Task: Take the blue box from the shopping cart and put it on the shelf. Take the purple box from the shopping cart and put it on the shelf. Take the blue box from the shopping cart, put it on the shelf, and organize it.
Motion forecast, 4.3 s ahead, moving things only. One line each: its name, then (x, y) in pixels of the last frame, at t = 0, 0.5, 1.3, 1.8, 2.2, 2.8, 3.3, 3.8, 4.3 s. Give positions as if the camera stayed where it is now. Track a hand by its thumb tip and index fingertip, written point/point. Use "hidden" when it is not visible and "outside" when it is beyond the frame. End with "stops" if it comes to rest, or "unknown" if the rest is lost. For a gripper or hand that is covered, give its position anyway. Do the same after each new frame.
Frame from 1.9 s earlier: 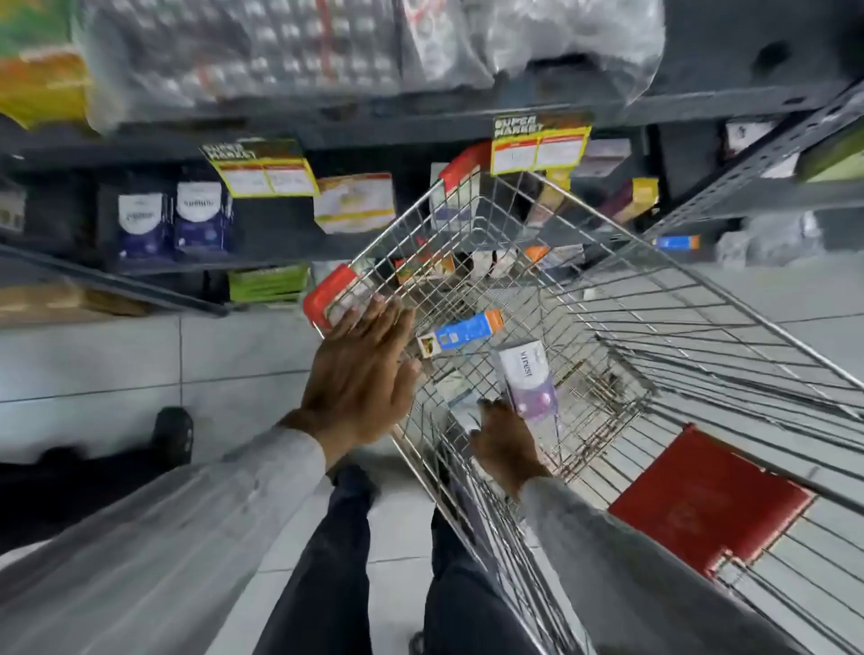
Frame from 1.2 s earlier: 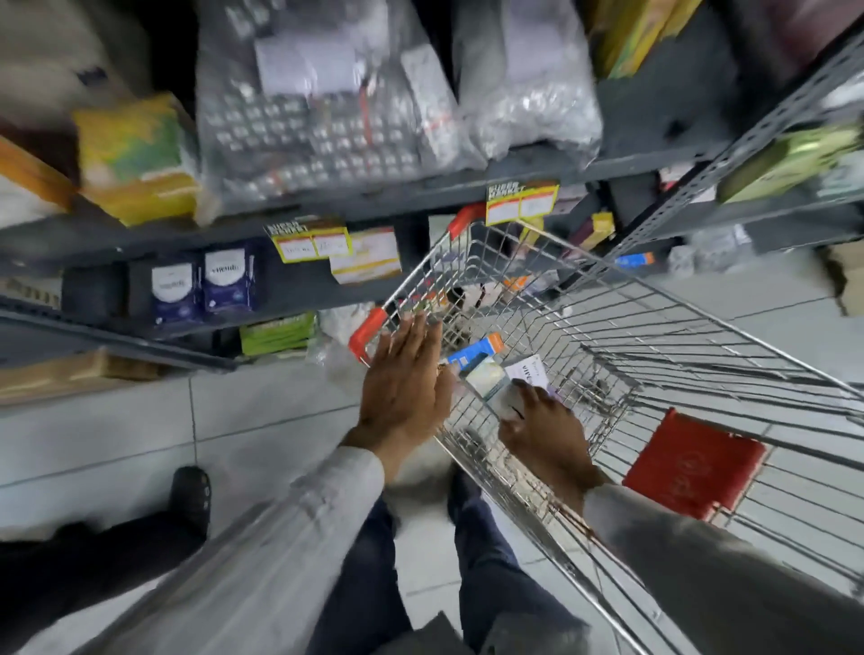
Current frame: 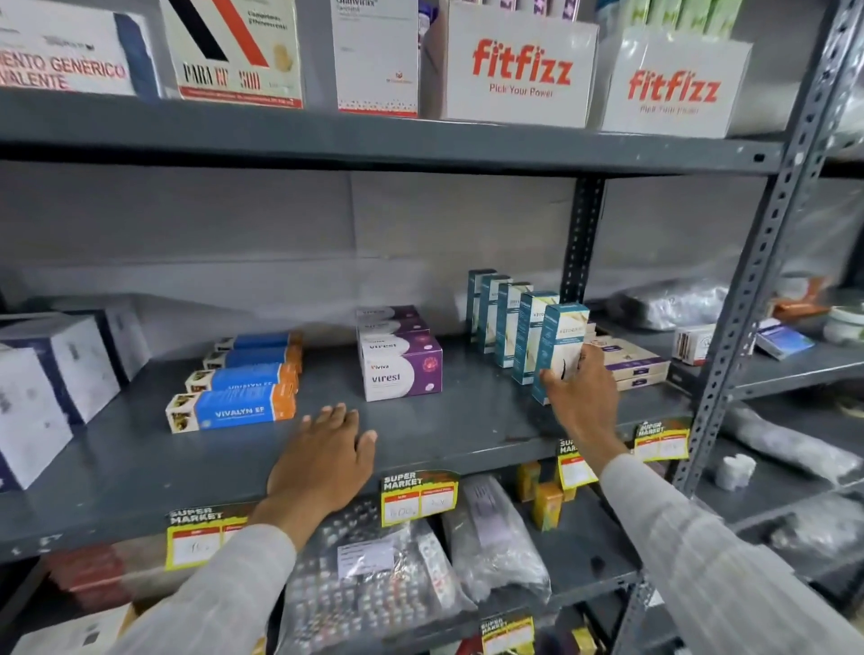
purple and white Virest box: hidden hidden outside outside outside (478, 467) (409, 401) stops
left hand: (370, 430)/(354, 408) (367, 425)/(354, 395) outside outside outside (332, 476)/(332, 445) (323, 441)/(325, 423) (310, 496)/(316, 471) outside
right hand: (539, 373)/(569, 358) (550, 396)/(581, 356) outside outside outside (489, 515)/(528, 445) (422, 406)/(438, 362) (478, 530)/(481, 500) outside

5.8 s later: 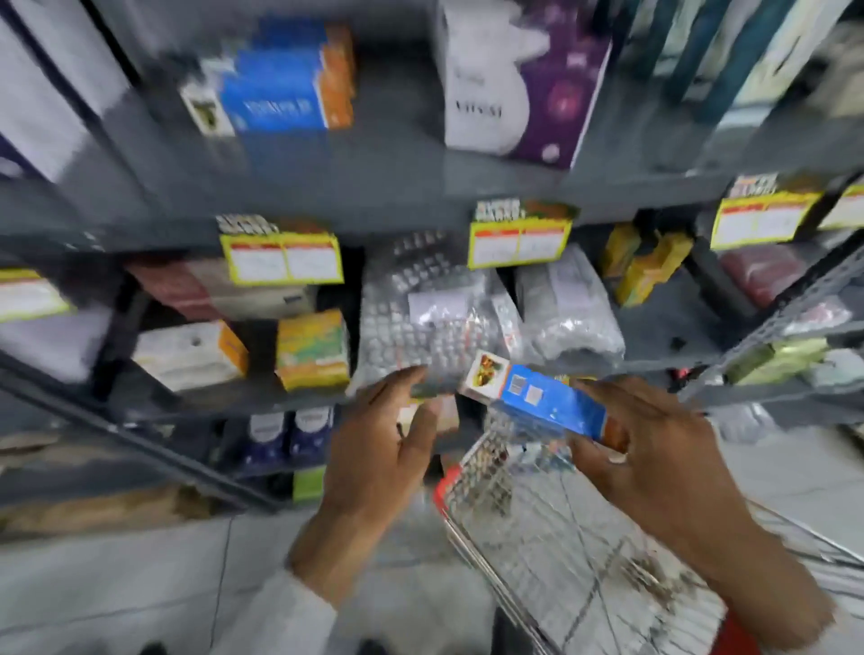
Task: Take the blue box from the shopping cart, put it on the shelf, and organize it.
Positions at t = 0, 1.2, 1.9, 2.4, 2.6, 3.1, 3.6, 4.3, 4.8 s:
purple and white Virest box: (520, 95) (520, 95) (520, 95) (520, 81) (519, 73) (510, 76) (505, 62) (521, 71) (521, 71)
blue and orange Vivalyn box: (543, 398) (238, 115) stops
left hand: (433, 399)/(425, 367) (90, 137)/(115, 126) (82, 134)/(111, 126) (106, 149)/(113, 129) (104, 145)/(109, 123) (92, 139)/(111, 122) (99, 139)/(113, 122) (15, 73)/(36, 76) (448, 136)/(430, 110)
right hand: (582, 431)/(581, 380) (316, 137)/(304, 88) (317, 122)/(309, 41) (551, 97)/(565, 29) (556, 89)/(555, 25) (571, 75)/(568, 22) (426, 84)/(564, 7) (484, 48)/outside (765, 54)/outside

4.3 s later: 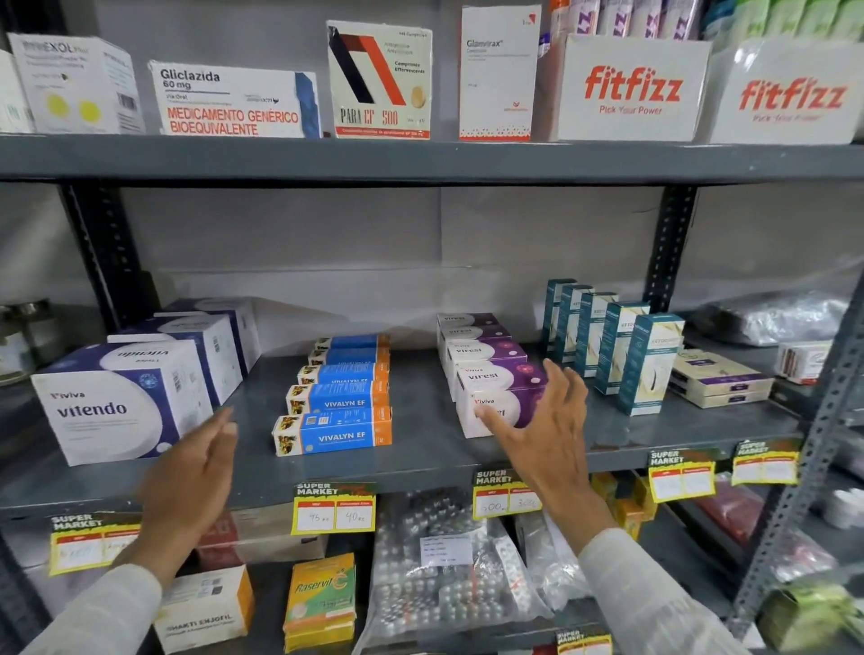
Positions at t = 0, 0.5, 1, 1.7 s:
left hand: (233, 422)/(229, 413) (463, 448)/(450, 423) (464, 454)/(447, 442) (465, 452)/(450, 433)
right hand: (481, 407)/(546, 364) (638, 399)/(686, 369) (633, 400)/(674, 378) (632, 404)/(670, 388)

